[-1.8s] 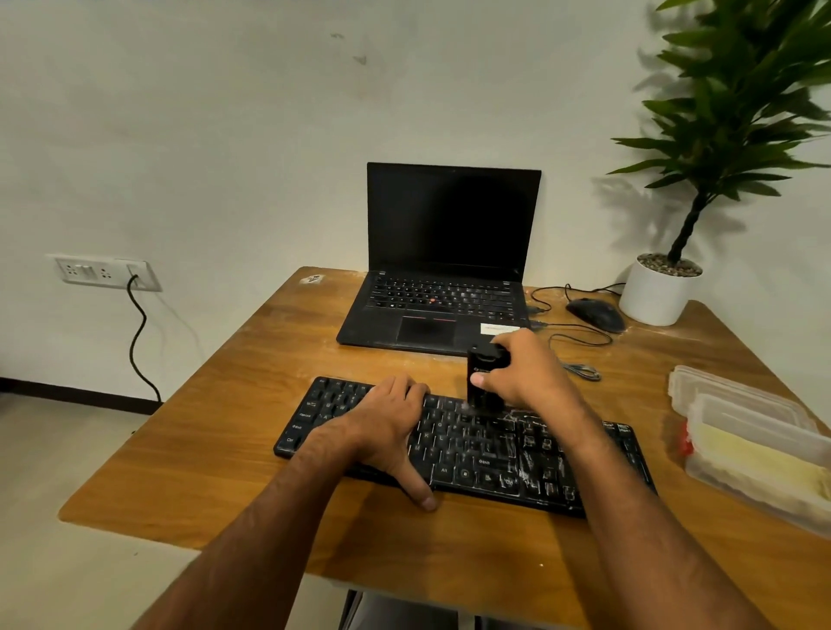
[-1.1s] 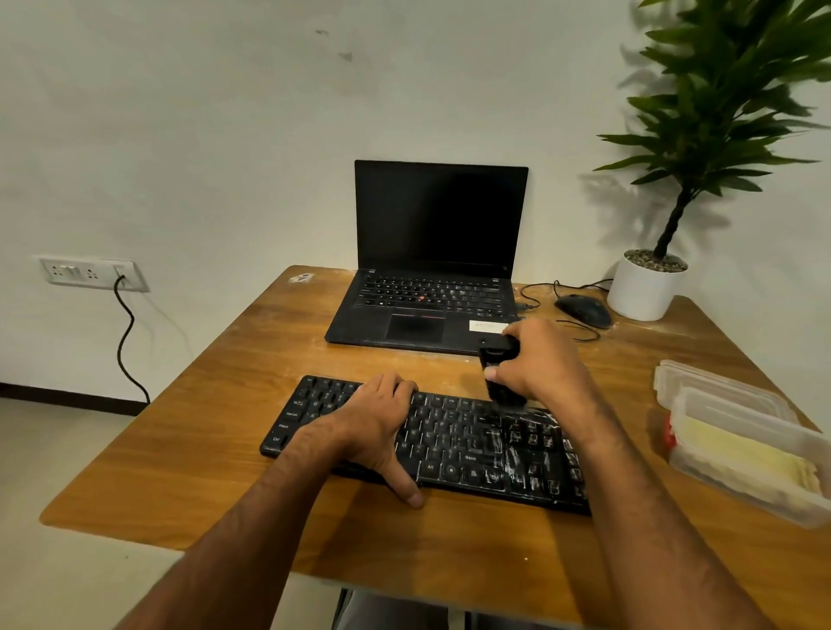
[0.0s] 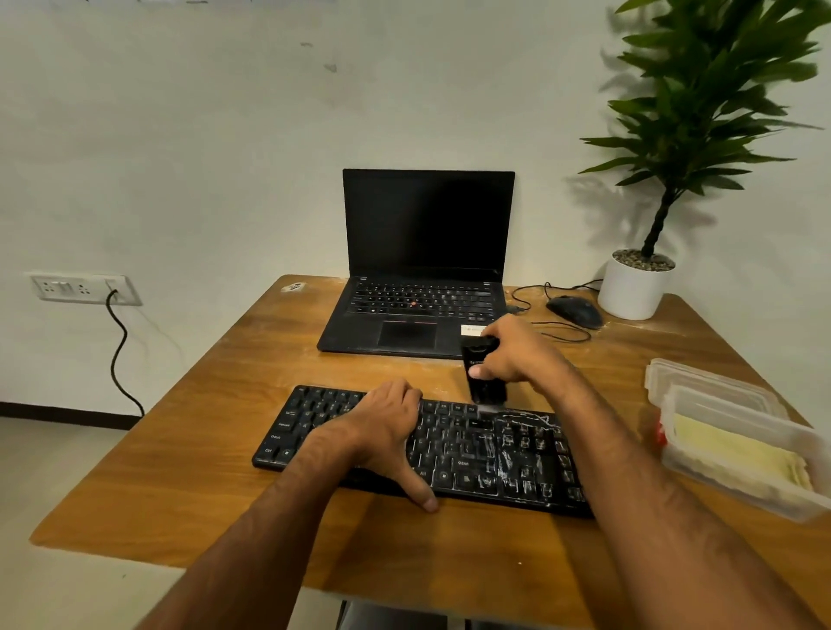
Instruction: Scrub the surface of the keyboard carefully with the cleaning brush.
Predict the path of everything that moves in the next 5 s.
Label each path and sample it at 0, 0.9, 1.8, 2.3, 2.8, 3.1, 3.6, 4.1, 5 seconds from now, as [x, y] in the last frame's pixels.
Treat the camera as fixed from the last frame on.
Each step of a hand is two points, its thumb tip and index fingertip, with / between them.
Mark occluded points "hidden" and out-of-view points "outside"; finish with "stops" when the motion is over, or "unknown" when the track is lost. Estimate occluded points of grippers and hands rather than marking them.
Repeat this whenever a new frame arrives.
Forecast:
black cleaning brush: [483, 373] [475, 372] [495, 394] [498, 399] [494, 400] [494, 401] [503, 405] [497, 405] [496, 417]
right hand: [468, 371]/[478, 344] [462, 375]/[476, 349] [478, 398]/[491, 370] [481, 400]/[495, 367] [474, 395]/[489, 366] [477, 396]/[488, 372] [494, 400]/[497, 377] [487, 403]/[492, 377] [477, 420]/[485, 385]

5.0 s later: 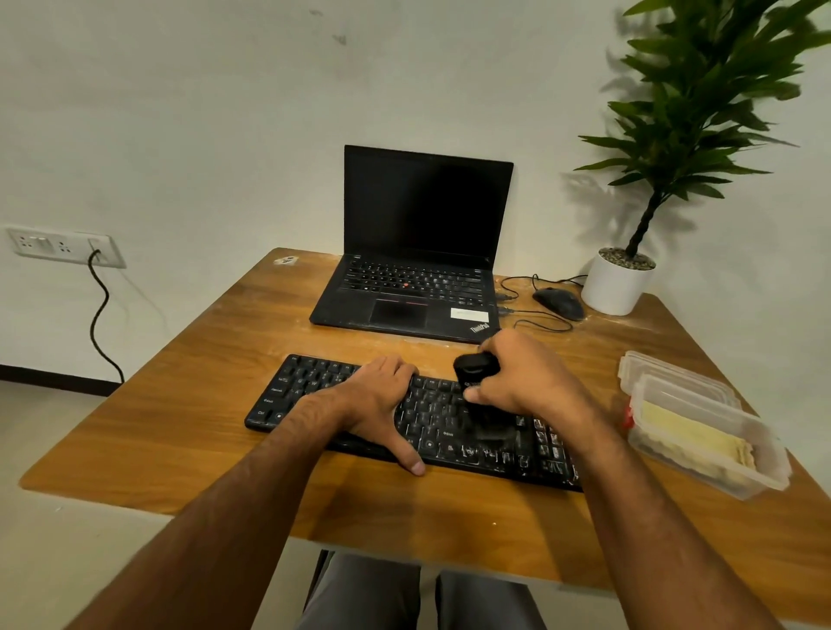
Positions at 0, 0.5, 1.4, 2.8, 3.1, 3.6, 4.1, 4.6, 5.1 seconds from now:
black cleaning brush: [482, 391] [462, 396] [462, 400] [533, 346] [487, 361] [511, 365] [550, 370] [515, 358] [514, 363]
left hand: [419, 467]/[419, 372] [419, 467]/[419, 376] [419, 466]/[420, 375] [457, 476]/[454, 383] stops
right hand: [464, 393]/[473, 362] [444, 400]/[453, 369] [444, 404]/[454, 373] [522, 334]/[533, 319] [477, 347]/[491, 342] [500, 350]/[519, 352] [541, 347]/[552, 344] [506, 359]/[511, 331] [500, 364]/[509, 336]

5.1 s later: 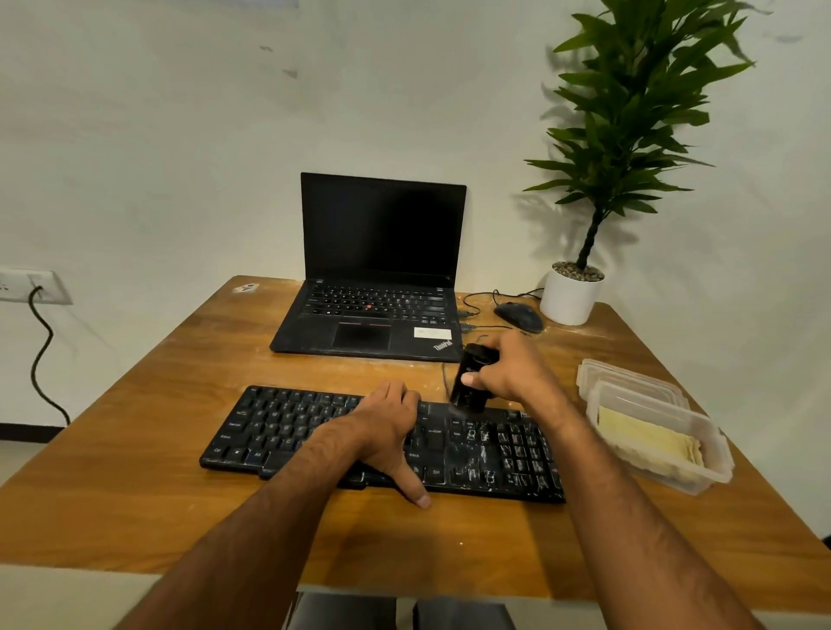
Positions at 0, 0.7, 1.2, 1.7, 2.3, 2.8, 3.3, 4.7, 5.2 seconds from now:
black cleaning brush: [474, 378] [455, 378] [469, 373] [485, 382] [474, 366] [456, 369] [454, 395] [497, 407] [490, 403]
right hand: [460, 380]/[468, 352] [440, 377]/[453, 349] [456, 374]/[466, 347] [471, 382]/[484, 355] [465, 370]/[477, 342] [446, 367]/[454, 350] [441, 390]/[453, 367] [480, 398]/[496, 376] [476, 402]/[489, 375]

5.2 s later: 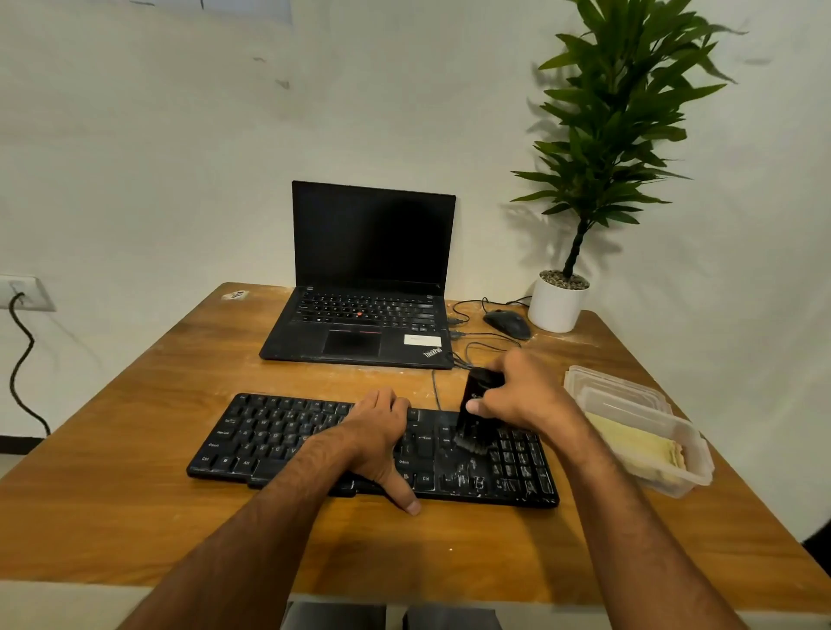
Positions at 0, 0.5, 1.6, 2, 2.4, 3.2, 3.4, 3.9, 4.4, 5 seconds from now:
black cleaning brush: [479, 409] [469, 421] [474, 426] [465, 433] [485, 444] [479, 467] [498, 447] [489, 428] [450, 434] [458, 444]
right hand: [465, 409]/[478, 382] [462, 420]/[471, 387] [459, 427]/[470, 392] [449, 433]/[461, 398] [467, 445]/[472, 413] [465, 466]/[470, 435] [484, 438]/[497, 419] [478, 422]/[495, 407] [437, 432]/[445, 405] [447, 439]/[453, 417]

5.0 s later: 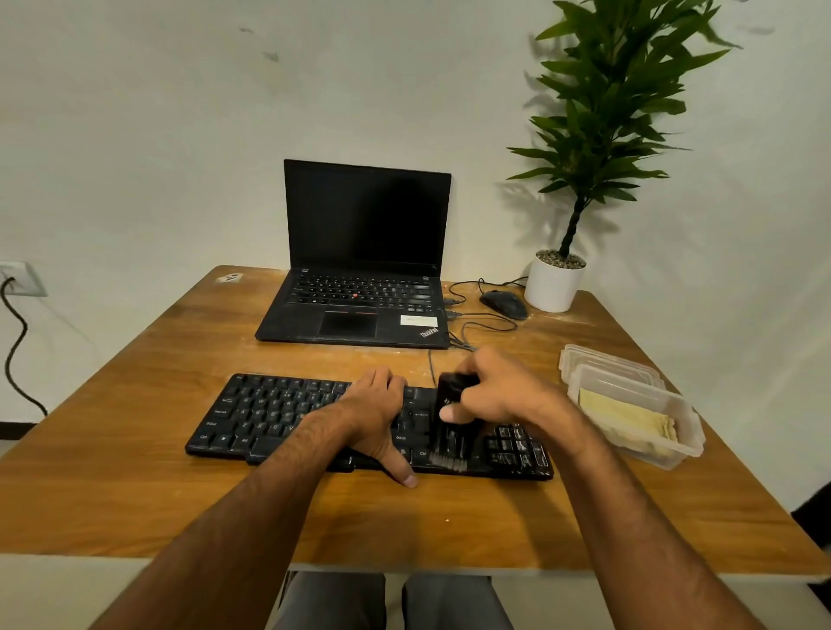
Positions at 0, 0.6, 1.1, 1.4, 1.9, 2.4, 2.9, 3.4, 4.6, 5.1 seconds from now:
black cleaning brush: [454, 418] [471, 396] [506, 402] [528, 385] [491, 368] [500, 371] [508, 371] [534, 361] [501, 372] [520, 373]
left hand: [412, 480]/[404, 388] [413, 481]/[403, 387] [416, 477]/[406, 391] [465, 482]/[451, 391] [466, 483]/[455, 388] [465, 485]/[455, 391] [465, 485]/[454, 390] [465, 484]/[454, 390] [467, 484]/[454, 394] [466, 486]/[454, 399]
right hand: [443, 414]/[449, 393] [457, 392]/[473, 366] [491, 397]/[507, 379] [516, 385]/[530, 365] [477, 362]/[495, 347] [492, 364]/[508, 350] [502, 366]/[513, 350] [525, 356]/[536, 341] [495, 378]/[499, 354] [506, 373]/[512, 340]

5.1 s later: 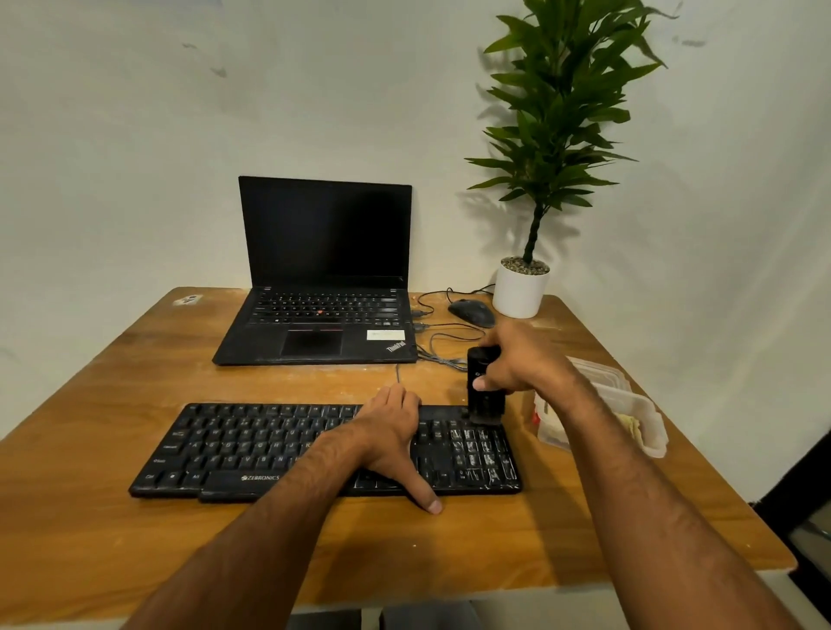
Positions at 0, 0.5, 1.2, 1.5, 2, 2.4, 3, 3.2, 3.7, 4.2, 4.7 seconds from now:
black cleaning brush: [486, 384] [464, 385] [508, 404] [498, 402] [494, 401] [509, 396] [514, 433] [516, 418] [517, 424] [516, 441] [493, 410]
right hand: [471, 385]/[476, 351] [457, 390]/[457, 359] [496, 396]/[505, 376] [486, 395]/[498, 375] [480, 392]/[494, 379] [500, 383]/[513, 381] [502, 418]/[520, 410] [502, 402]/[517, 397] [506, 413]/[519, 408] [501, 423]/[517, 411] [480, 398]/[492, 388]

